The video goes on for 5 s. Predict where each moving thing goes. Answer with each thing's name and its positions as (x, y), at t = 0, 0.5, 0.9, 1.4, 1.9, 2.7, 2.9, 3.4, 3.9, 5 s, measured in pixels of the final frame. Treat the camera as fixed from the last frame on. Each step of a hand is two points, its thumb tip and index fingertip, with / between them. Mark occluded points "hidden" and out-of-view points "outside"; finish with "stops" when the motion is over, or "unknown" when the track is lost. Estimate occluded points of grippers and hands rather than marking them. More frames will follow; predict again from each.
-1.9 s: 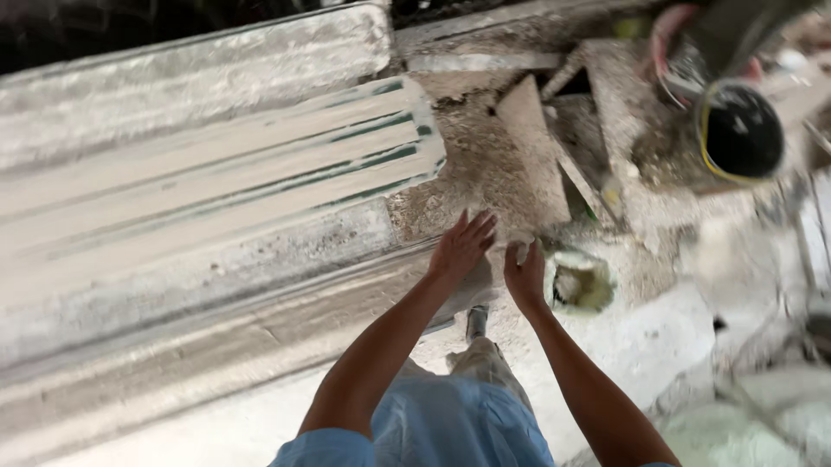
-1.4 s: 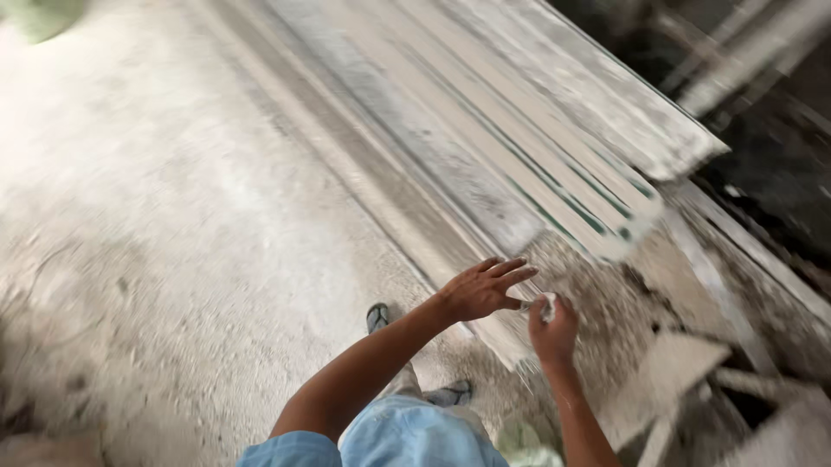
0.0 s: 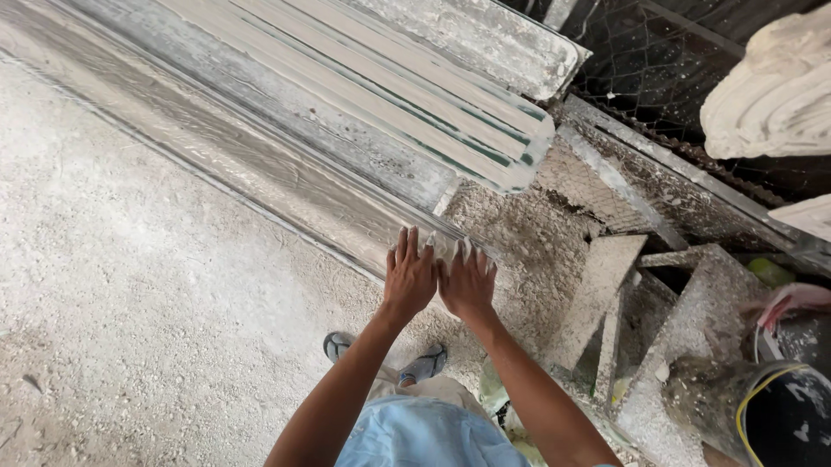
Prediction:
left hand: (434, 263)/(428, 246) (464, 328)/(478, 287) (484, 298)/(491, 279) (470, 284)/(469, 282) (463, 299)/(463, 278) (415, 328)/(418, 311) (411, 325)/(419, 304) (395, 309)/(393, 284) (343, 264)/(332, 246) (128, 137)/(114, 118)
right hand: (442, 264)/(464, 244) (497, 258)/(505, 260) (498, 288)/(488, 289) (483, 304)/(499, 280) (469, 297)/(476, 275) (447, 328)/(445, 284) (440, 309)/(441, 271) (432, 299)/(434, 261) (336, 248)/(328, 211) (123, 115)/(107, 80)

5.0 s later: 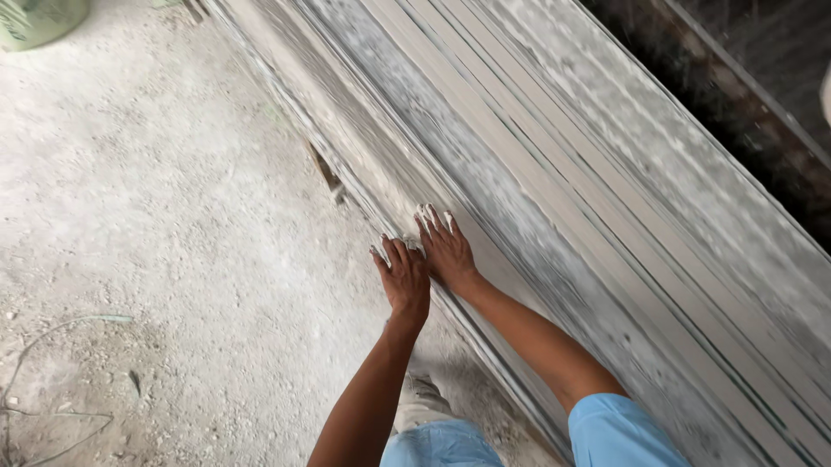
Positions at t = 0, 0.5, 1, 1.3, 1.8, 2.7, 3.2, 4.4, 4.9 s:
left hand: (415, 271)/(406, 245) (345, 180)/(335, 158) (279, 96)/(271, 77) (238, 47)/(232, 25) outside outside outside outside (241, 113)/(229, 87)
right hand: (414, 245)/(416, 209) (346, 159)/(343, 126) (283, 74)/(281, 40) (238, 19)/outside outside outside outside (303, 43)/(308, 23) (396, 147)/(398, 122)

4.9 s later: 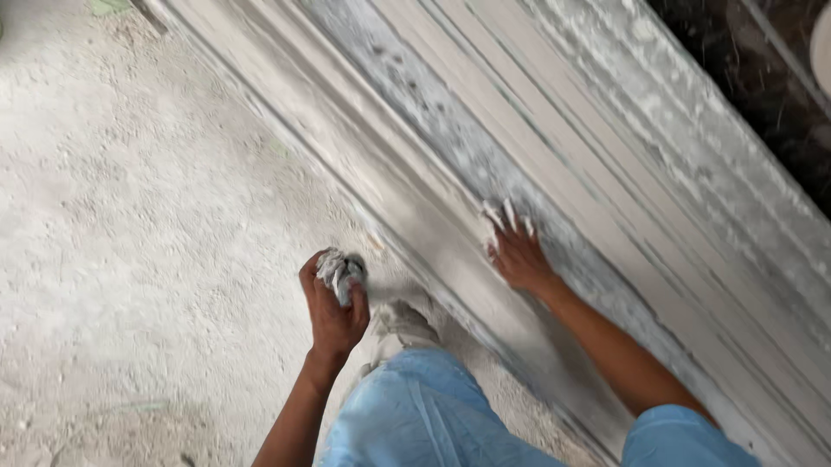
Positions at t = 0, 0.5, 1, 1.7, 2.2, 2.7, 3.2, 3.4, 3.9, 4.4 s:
left hand: (350, 280)/(338, 259) (489, 447)/(480, 432) outside outside outside outside outside outside outside (344, 388)/(316, 374)
right hand: (489, 246)/(488, 215) (600, 363)/(598, 332) outside/(704, 446) outside outside outside outside outside/(676, 452) (541, 367)/(560, 327) (392, 213)/(407, 170)

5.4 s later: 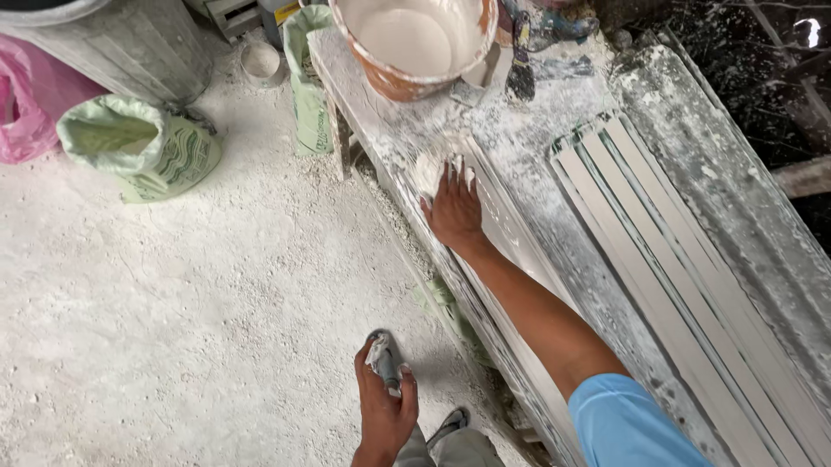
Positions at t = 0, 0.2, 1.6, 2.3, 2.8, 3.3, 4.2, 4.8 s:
short green string loop: hidden hidden hidden hidden hidden hidden (525, 425) (448, 300)
left hand: (405, 369)/(383, 344) (402, 352)/(385, 325) (661, 404)/(671, 373) outside/(746, 465) outside/(734, 465) outside (534, 448)/(530, 438) (443, 297)/(439, 308)
right hand: (419, 196)/(447, 159) (404, 151)/(426, 122) outside outside outside outside (539, 430)/(538, 410) (454, 318)/(459, 304)

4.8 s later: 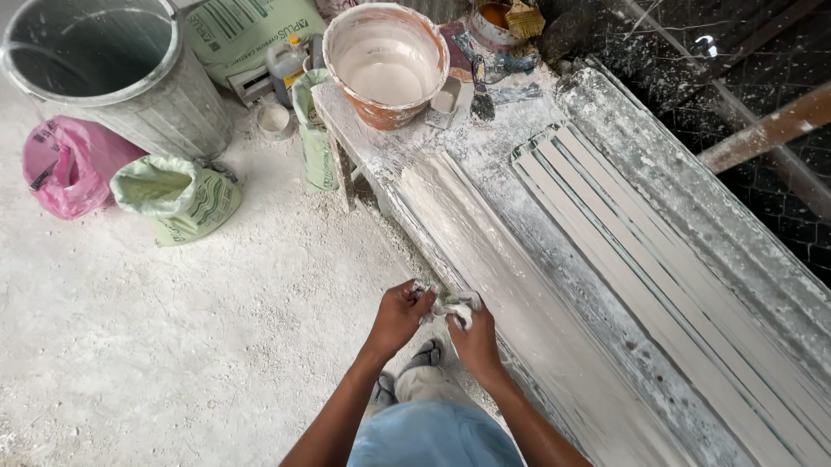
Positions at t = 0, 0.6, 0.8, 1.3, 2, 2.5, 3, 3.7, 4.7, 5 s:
left hand: (434, 293)/(432, 304) (423, 189)/(420, 198) (424, 159)/(418, 167) (414, 154)/(412, 159) (408, 165)/(408, 156) (399, 205)/(409, 200) (419, 212)/(423, 197) (453, 244)/(451, 234) (433, 206)/(435, 189) (433, 209)/(436, 190)
right hand: (449, 316)/(452, 304) (409, 235)/(433, 217) (403, 209)/(429, 183) (408, 200)/(424, 186) (434, 198)/(444, 196) (431, 204)/(439, 201) (432, 202)/(446, 210) (502, 286)/(511, 280) (443, 185)/(448, 181) (445, 182)/(452, 177)

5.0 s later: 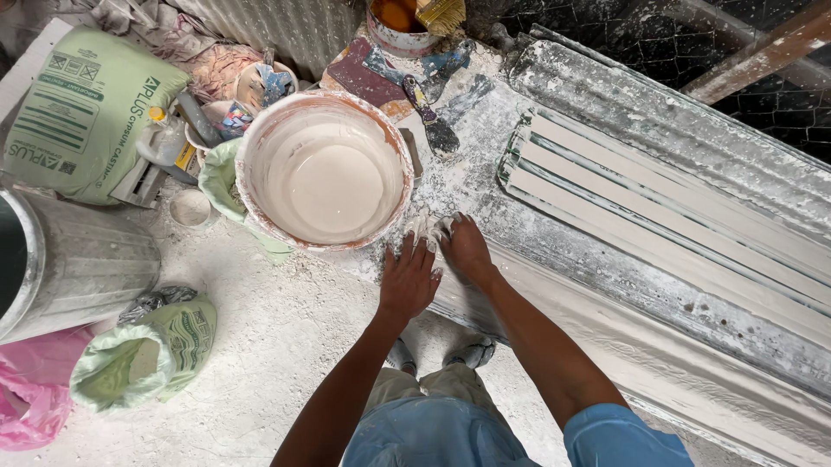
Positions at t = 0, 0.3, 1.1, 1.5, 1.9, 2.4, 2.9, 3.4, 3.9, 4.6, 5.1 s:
orange plaster mixing bucket: (325, 170) (325, 170) (325, 170) (325, 170) (325, 170) (325, 170) (325, 170) (325, 170) (322, 171) (347, 176) (350, 179)
left hand: (441, 270)/(430, 245) (442, 267)/(430, 242) (433, 267)/(427, 240) (428, 285)/(419, 269) (445, 292)/(434, 271) (412, 301)/(406, 285) (415, 299)/(409, 282) (429, 273)/(420, 264) (257, 229)/(256, 218) (278, 152)/(263, 149) (286, 159)/(270, 156)
right hand: (435, 232)/(438, 222) (441, 234)/(438, 221) (454, 282)/(467, 276) (508, 330)/(505, 295) (499, 326)/(507, 292) (494, 326)/(505, 297) (505, 326)/(515, 295) (472, 260)/(474, 238) (336, 164)/(347, 155) (364, 212)/(368, 210) (375, 217)/(379, 217)

